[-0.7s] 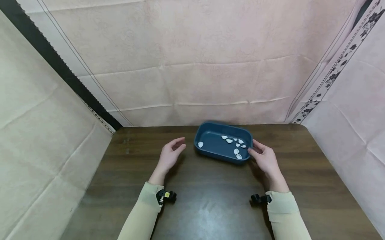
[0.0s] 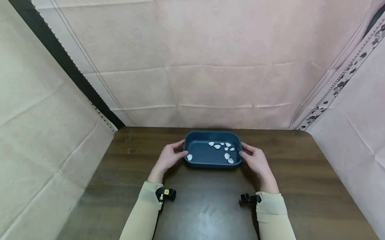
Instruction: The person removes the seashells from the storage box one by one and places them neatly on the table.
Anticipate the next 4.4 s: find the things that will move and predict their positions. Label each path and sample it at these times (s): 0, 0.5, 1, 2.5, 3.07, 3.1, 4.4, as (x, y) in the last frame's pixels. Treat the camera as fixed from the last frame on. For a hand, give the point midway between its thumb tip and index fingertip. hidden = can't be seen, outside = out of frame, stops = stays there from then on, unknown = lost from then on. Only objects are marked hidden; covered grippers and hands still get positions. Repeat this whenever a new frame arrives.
white seashell: (189, 157) (190, 157) (189, 157) (189, 158) (193, 152) (194, 151) (193, 178)
right hand: (240, 147) (239, 147) (237, 139) (189, 155) (193, 149) (193, 149) (192, 176)

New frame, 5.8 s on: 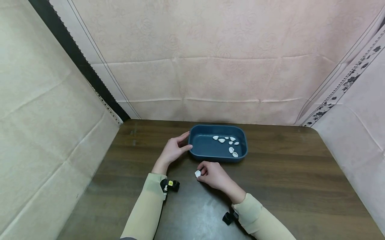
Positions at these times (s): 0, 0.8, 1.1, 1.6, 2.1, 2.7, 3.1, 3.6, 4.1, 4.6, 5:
right hand: (196, 175) (196, 174) (196, 174) (197, 172) (205, 163) (218, 139) (220, 138) (219, 141) (217, 144) (215, 144) (214, 144)

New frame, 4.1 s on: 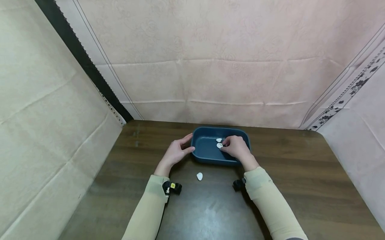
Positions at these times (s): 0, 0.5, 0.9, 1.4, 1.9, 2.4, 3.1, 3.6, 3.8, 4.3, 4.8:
white seashell: (220, 145) (219, 146) (218, 146) (219, 146) (219, 146) (220, 145) (220, 149) (215, 164) (211, 171) (206, 176) (207, 177)
right hand: (221, 147) (218, 146) (217, 146) (214, 147) (216, 146) (217, 145) (217, 150) (212, 165) (208, 172) (203, 178) (203, 180)

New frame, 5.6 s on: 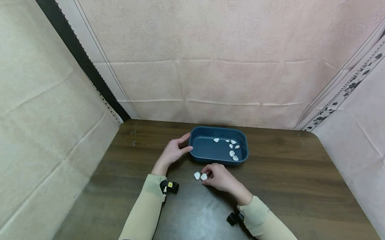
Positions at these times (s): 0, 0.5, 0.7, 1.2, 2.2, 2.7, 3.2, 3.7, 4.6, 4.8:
white seashell: (232, 153) (232, 153) (232, 153) (232, 153) (232, 153) (228, 153) (224, 152) (221, 152) stops
right hand: (201, 179) (201, 179) (201, 179) (201, 178) (206, 175) (219, 156) (226, 148) (218, 148) stops

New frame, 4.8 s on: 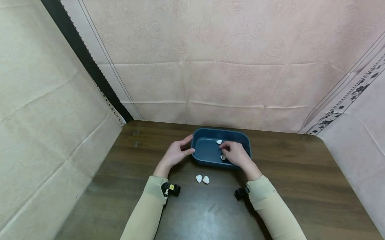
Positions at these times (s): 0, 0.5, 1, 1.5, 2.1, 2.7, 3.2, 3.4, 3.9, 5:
white seashell: (223, 157) (220, 157) (220, 156) (220, 153) (222, 146) (216, 169) (216, 181) stops
right hand: (220, 149) (217, 156) (217, 157) (217, 154) (219, 146) (214, 170) (213, 184) stops

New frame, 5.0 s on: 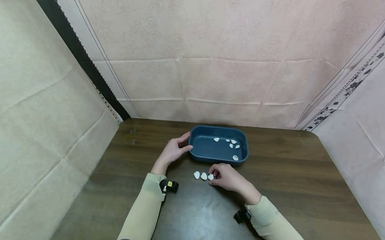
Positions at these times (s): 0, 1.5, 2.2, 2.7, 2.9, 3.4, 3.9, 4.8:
right hand: (208, 178) (215, 174) (225, 143) (217, 140) (214, 137) (213, 136) (214, 136) (212, 141)

